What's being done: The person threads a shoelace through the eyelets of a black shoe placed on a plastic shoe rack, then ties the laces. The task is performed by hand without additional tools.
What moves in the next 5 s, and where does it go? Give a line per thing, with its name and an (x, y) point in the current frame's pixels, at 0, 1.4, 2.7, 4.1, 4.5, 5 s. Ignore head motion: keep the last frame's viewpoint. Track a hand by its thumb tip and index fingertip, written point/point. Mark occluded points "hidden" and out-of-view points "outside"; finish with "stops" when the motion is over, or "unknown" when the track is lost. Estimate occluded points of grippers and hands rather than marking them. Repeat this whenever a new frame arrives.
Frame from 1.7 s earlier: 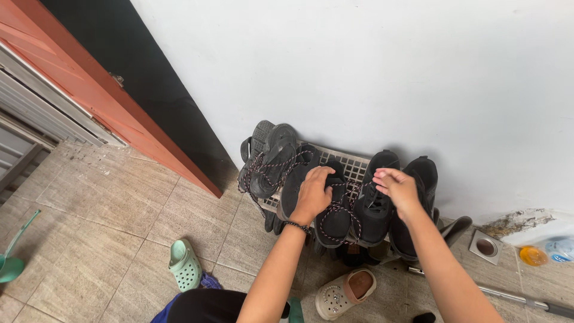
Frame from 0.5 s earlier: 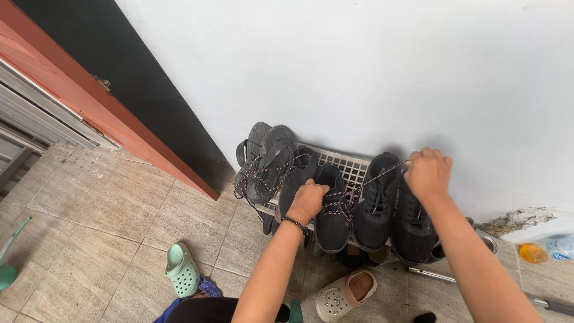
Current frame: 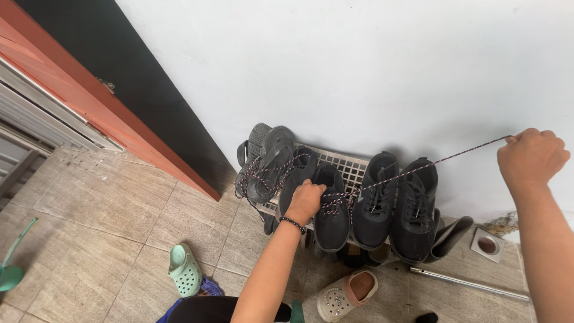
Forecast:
black and pink patterned shoelace: (381, 182) (344, 200) (341, 200) stops
left hand: (314, 197)/(324, 191) (324, 207)/(327, 185) (326, 201)/(330, 192) (324, 214)/(325, 211) (333, 216)/(329, 208) (326, 212)/(324, 209)
right hand: (516, 146)/(517, 148) (353, 197)/(353, 195) (354, 191)/(351, 194) (348, 202)/(346, 205) (349, 197)/(345, 200) (340, 209)/(340, 195)

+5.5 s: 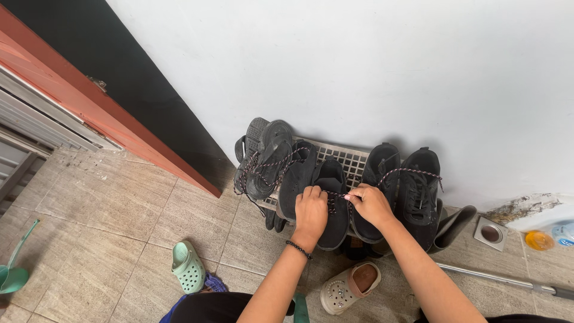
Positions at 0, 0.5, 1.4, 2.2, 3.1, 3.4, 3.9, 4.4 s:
left hand: (322, 200)/(323, 199) (337, 210)/(332, 200) (326, 217)/(322, 209) (326, 203)/(325, 200) (331, 209)/(328, 203) (331, 201)/(330, 199) stops
right hand: (346, 196)/(347, 196) (350, 189)/(345, 194) (359, 179)/(360, 182) (351, 199)/(345, 186) (349, 203)/(350, 196) (350, 196)/(350, 196) (347, 198)/(349, 198) (347, 200)/(346, 199)

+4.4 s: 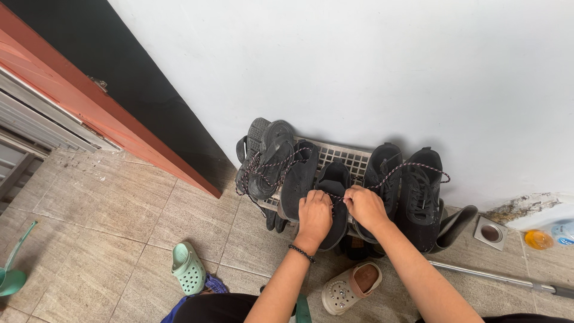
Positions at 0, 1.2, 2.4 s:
left hand: (330, 205)/(329, 203) (336, 200)/(330, 201) (331, 207)/(320, 191)
right hand: (347, 200)/(346, 200) (345, 192)/(348, 199) (351, 192)/(355, 190)

